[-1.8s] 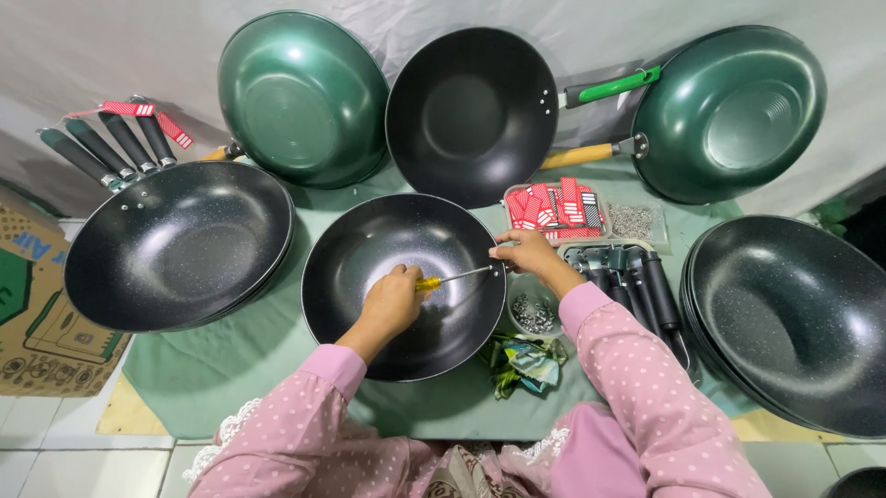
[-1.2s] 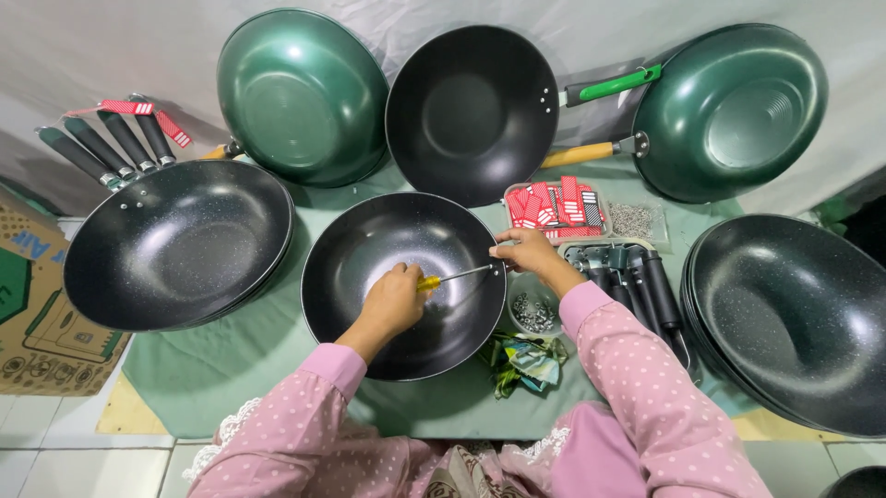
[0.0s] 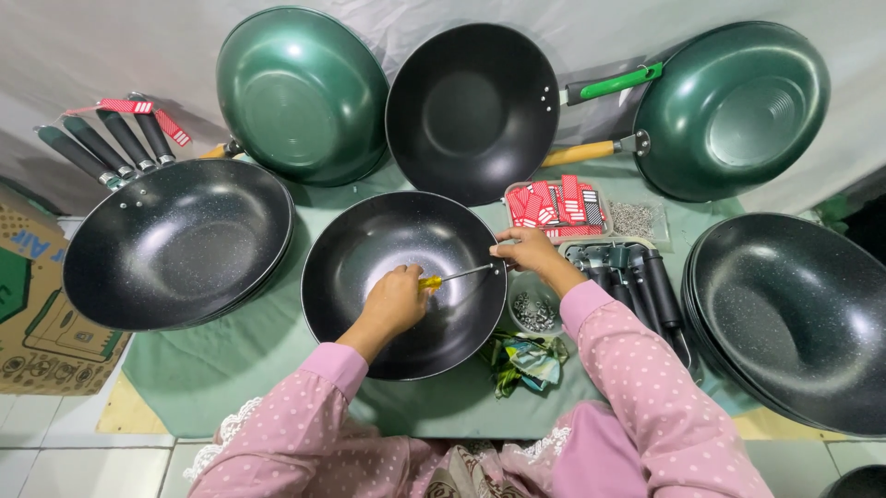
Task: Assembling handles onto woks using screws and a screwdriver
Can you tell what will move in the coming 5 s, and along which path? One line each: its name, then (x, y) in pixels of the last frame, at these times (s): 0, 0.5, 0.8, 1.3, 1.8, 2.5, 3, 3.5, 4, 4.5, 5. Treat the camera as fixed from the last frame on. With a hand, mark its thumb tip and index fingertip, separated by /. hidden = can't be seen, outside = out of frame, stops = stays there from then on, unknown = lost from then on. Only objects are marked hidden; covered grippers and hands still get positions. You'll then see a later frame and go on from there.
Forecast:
right hand: (493, 251)/(493, 240) (493, 251)/(494, 239) (494, 251)/(494, 239) (493, 251)/(494, 239) (493, 250)/(494, 239) (493, 252)/(494, 241) (494, 251)/(494, 240) (495, 251)/(495, 240) (496, 250)/(503, 236) (515, 244)/(527, 230) (509, 249)/(522, 223)

